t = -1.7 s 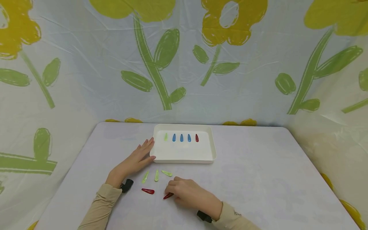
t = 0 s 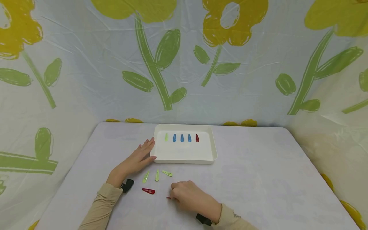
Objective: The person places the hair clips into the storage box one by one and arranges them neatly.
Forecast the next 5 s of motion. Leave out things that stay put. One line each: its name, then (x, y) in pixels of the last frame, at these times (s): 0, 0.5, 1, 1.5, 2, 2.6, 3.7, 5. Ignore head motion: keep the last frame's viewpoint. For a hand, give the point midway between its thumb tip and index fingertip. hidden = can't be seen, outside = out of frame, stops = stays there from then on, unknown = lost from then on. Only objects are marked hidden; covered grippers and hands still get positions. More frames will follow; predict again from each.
red hair clip: (170, 198) (172, 196) (172, 188) (174, 174) (178, 159) (184, 136) (200, 129) (198, 145)
right hand: (172, 201) (175, 199) (176, 189) (177, 177) (182, 162) (187, 139) (202, 131) (200, 146)

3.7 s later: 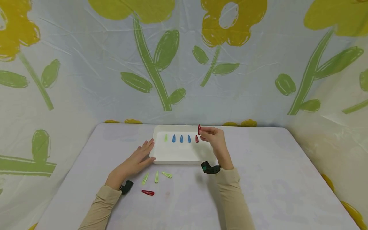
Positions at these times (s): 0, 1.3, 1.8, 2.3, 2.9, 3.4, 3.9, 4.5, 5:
red hair clip: (200, 130) (198, 146) (197, 148) stops
right hand: (201, 131) (200, 147) (199, 149) (198, 149) (199, 149) stops

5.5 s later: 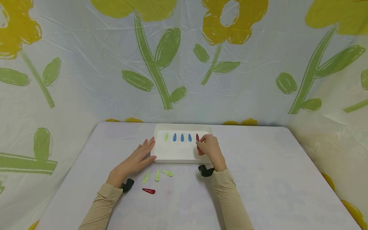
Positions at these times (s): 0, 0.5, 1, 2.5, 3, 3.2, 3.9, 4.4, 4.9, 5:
right hand: (198, 144) (190, 141) (177, 143) (152, 192) (153, 193) (152, 194) (148, 194) (148, 194) (150, 191) (152, 191)

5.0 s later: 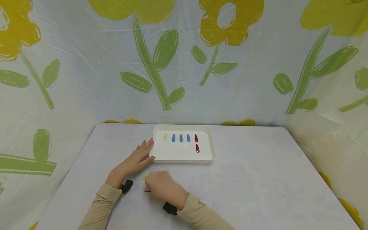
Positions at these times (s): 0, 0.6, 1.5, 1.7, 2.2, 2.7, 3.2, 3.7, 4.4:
red hair clip: (148, 191) (152, 182) (157, 162) (159, 156) (172, 140) (184, 133) (190, 134) (189, 141) (189, 148)
right hand: (151, 192) (158, 184) (160, 165) (161, 159) (173, 144) (186, 134) (191, 134) (191, 141) (190, 149)

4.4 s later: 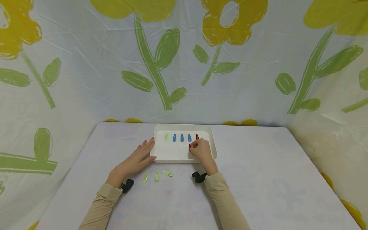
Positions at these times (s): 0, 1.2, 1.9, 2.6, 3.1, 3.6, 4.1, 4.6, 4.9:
right hand: (191, 148) (185, 143) (173, 149) (165, 176) (167, 176) (167, 176) stops

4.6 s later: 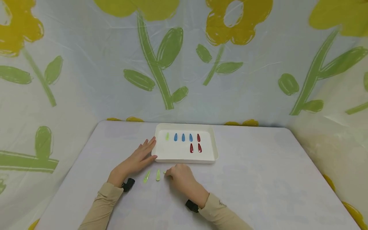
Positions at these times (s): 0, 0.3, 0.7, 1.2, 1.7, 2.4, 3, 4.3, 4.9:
light green hair clip: (166, 173) (169, 176) (170, 175) (170, 175) (169, 175) (171, 163) (175, 151) (184, 138) (183, 147)
right hand: (168, 177) (170, 177) (170, 177) (172, 176) (170, 175) (172, 164) (177, 151) (186, 137) (185, 145)

